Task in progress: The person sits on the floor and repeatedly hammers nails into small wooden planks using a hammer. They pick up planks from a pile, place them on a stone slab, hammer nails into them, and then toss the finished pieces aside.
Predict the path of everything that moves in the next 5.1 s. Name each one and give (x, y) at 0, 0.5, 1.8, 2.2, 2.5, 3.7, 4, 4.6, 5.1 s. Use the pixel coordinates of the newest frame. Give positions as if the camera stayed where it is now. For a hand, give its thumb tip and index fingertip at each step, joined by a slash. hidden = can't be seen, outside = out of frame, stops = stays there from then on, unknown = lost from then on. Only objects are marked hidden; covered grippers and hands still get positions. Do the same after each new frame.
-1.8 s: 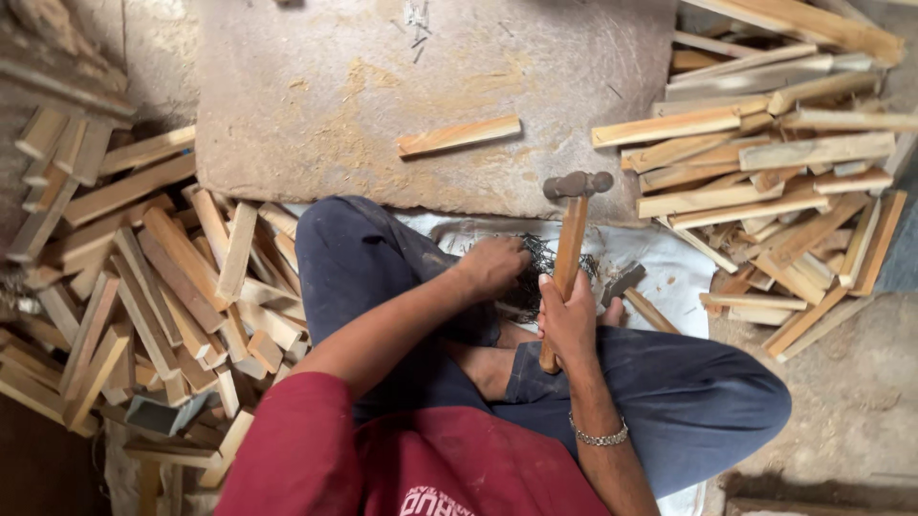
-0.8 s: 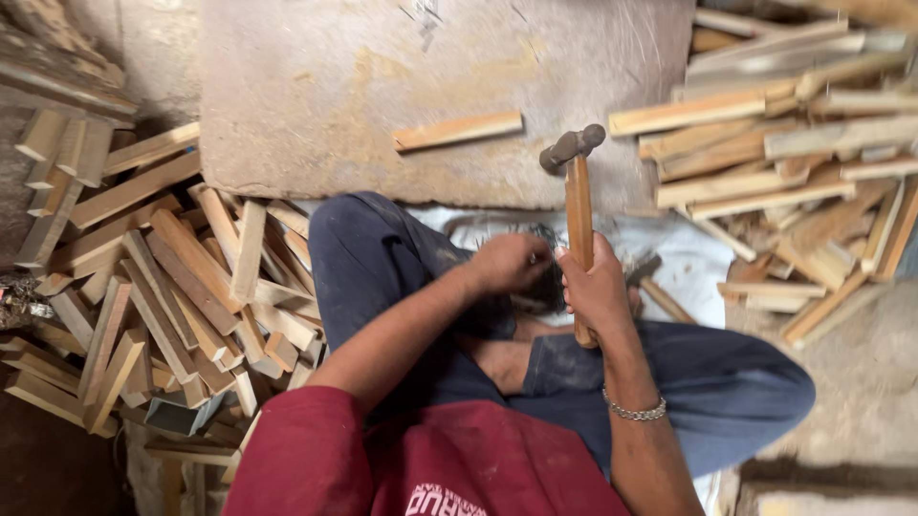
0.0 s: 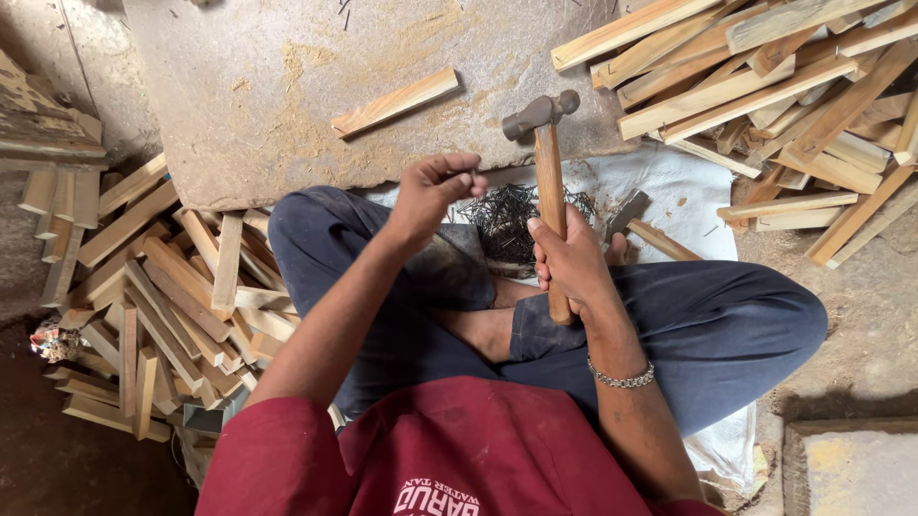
ball-peen hammer with wooden handle: (551, 193) (550, 198) (510, 116) (491, 123) (529, 203) (538, 201) (540, 202) (536, 204) (539, 217)
short pale wooden plank: (227, 264) (227, 264) (227, 264) (227, 264) (227, 264) (227, 264) (227, 264) (204, 194) (425, 84)
small dark nail: (472, 175) (435, 83) hidden hidden hidden hidden hidden hidden hidden
left hand: (466, 175)/(476, 162) (439, 79)/(447, 72) (463, 82)/(423, 27) (442, 89)/(411, 23) (439, 86)/(414, 19) (385, 147)/(368, 128) (207, 246)/(205, 256) (204, 204)/(220, 200) (408, 85)/(417, 89)
right hand: (531, 221)/(538, 225) (530, 224)/(534, 221) (497, 163)/(529, 128) (490, 169)/(513, 146) (513, 233)/(524, 229) (528, 225)/(524, 230) (527, 219)/(522, 216) (525, 224)/(519, 220) (523, 234)/(518, 229)

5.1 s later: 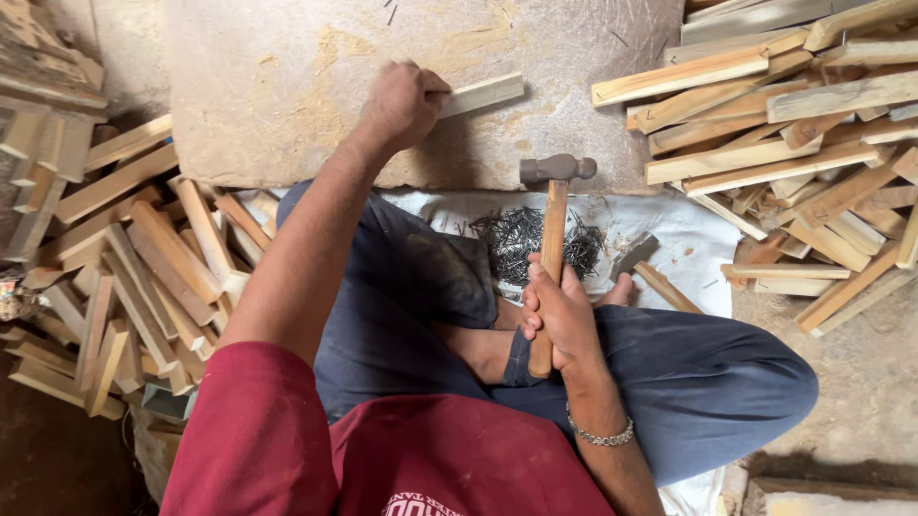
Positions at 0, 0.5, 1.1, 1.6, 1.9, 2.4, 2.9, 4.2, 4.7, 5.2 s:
ball-peen hammer with wooden handle: (552, 251) (573, 151) (567, 228) (564, 228) (561, 229) (562, 231) (561, 230) (541, 163) (558, 234) (554, 233)
short pale wooden plank: (462, 99) (427, 112) (427, 112) (427, 112) (427, 112) (427, 112) (427, 112) (409, 111) (429, 106) (424, 121)
small dark nail: hidden hidden hidden (493, 244) (478, 186) (476, 101) (475, 102) hidden hidden hidden
left hand: (439, 93)/(446, 99) (529, 263)/(531, 252) (521, 250)/(525, 243) (489, 237)/(504, 234) (475, 193)/(488, 185) (475, 92)/(483, 89) (483, 90)/(487, 91) (475, 108)/(461, 40) (486, 85)/(506, 44) (394, 102)/(369, 89)
right hand: (535, 266)/(528, 258) (549, 194)/(578, 173) (545, 255)/(554, 256) (540, 251)/(544, 247) (539, 251)/(545, 250) (536, 257)/(542, 254) (537, 257)/(541, 251) (523, 205)/(548, 184) (535, 256)/(543, 259) (531, 256)/(541, 261)

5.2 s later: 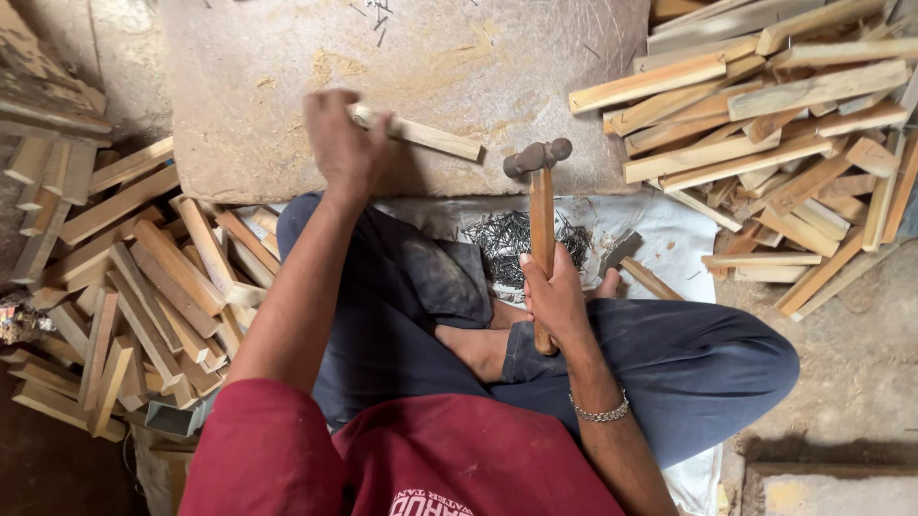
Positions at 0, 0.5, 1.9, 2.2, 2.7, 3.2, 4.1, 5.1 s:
ball-peen hammer with wooden handle: (542, 232) (544, 236) (554, 229) (552, 231) (551, 229) (517, 147) (532, 241) (520, 260)
short pale wooden plank: (415, 132) (431, 109) (416, 111) (416, 111) (416, 111) (414, 112) (414, 112) outside
small dark nail: hidden hidden (461, 133) (466, 101) (473, 106) hidden hidden hidden
left hand: (385, 117)/(361, 106) (461, 116)/(454, 95) (476, 128)/(481, 126) (472, 91)/(476, 89) (479, 96)/(481, 90) (487, 103)/(460, 45) (468, 99)/(451, 44) (679, 178)/(701, 113)
right hand: (521, 256)/(531, 260) (524, 259)/(532, 262) (532, 254)/(545, 255) (530, 255)/(540, 261) (531, 252)/(539, 256) (505, 184)/(532, 156) (516, 263)/(523, 268) (511, 260)/(508, 267)

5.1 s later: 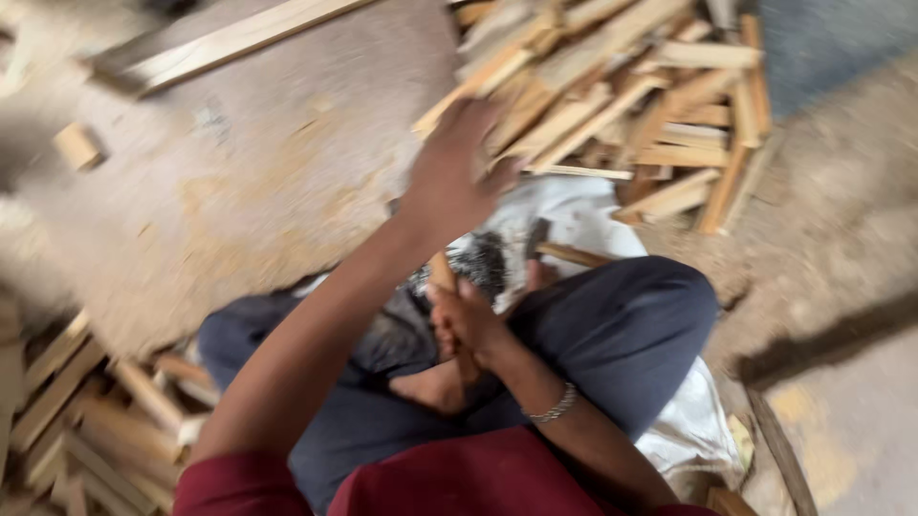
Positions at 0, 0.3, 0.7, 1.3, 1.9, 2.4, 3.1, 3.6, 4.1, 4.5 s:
ball-peen hammer with wooden handle: (445, 284) (462, 250) (455, 250) (455, 250) (453, 262) (426, 198) (465, 244) (462, 248) (463, 249) (398, 187)
short orange-brown wooden plank: (129, 425) (129, 425) (129, 425) (48, 364) (295, 189) (265, 202) stops
small dark nail: hidden hidden hidden hidden hidden hidden (381, 214) (337, 163) (346, 166) hidden
left hand: (521, 162)/(507, 100) (133, 333)/(127, 335) (139, 376)/(85, 392) (46, 370)/(70, 344) (328, 182)/(313, 160) (456, 279)/(458, 275) (385, 214)/(386, 213) (339, 156)/(341, 153) (351, 160)/(347, 157) (360, 160)/(313, 125)
right hand: (435, 288)/(438, 294) (456, 267)/(456, 274) (450, 264)/(447, 265) (447, 269)/(444, 267) (446, 277)/(442, 276) (418, 233)/(433, 220) (453, 274)/(458, 260) (450, 280)/(454, 265) (451, 279)/(461, 272) (399, 239)/(414, 205)

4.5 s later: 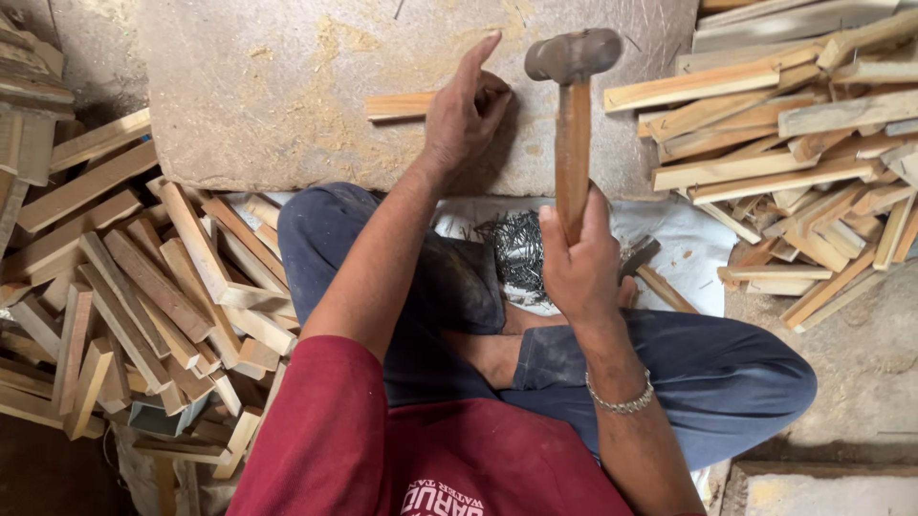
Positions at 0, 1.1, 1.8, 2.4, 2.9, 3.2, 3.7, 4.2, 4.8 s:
ball-peen hammer with wooden handle: (572, 158) (563, 242) (560, 244) (567, 240) (557, 166) (586, 226) (583, 232) stops
small dark nail: hidden hidden hidden hidden hidden hidden (504, 225) (474, 100) (483, 80)
left hand: (507, 95)/(491, 35) (493, 92)/(514, 60) (428, 110)/(411, 88) (506, 236)/(508, 228) (529, 276)/(530, 255) (530, 257)/(525, 250) (500, 221)/(514, 215) (476, 103)/(484, 104) (491, 72)/(492, 64)
right hand: (546, 211)/(573, 183) (543, 273)/(553, 270) (537, 270)/(547, 272) (545, 268)/(555, 268) (536, 197)/(557, 183) (561, 253)/(571, 249) (560, 253)/(566, 256) (556, 257)/(560, 257) (557, 263)/(561, 261)

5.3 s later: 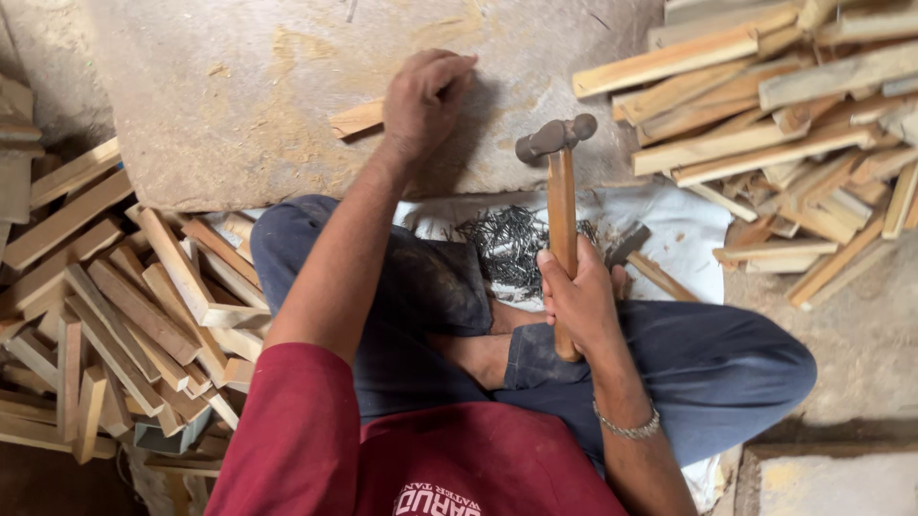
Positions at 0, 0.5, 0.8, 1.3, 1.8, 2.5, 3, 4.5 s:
ball-peen hammer with wooden handle: (562, 225) (515, 133) (575, 127) (536, 211) (519, 244) (526, 242) (545, 231) (539, 256)
short orange-brown wooden plank: (394, 109) (393, 108) (397, 102) (399, 103) (470, 110) hidden hidden hidden
left hand: (470, 69)/(471, 66) (477, 72)/(444, 2) (455, 76)/(426, 2) (449, 78)/(434, 3) (444, 117)/(435, 50) (495, 165)/(484, 151) (63, 225)/(72, 193) (467, 106)/(467, 73)
right hand: (540, 251)/(548, 245) (504, 181)/(531, 146) (536, 180)/(565, 144) (518, 239)/(528, 240) (505, 261)/(498, 260) (528, 251)/(526, 261) (536, 245)/(527, 237) (540, 285)/(597, 240)

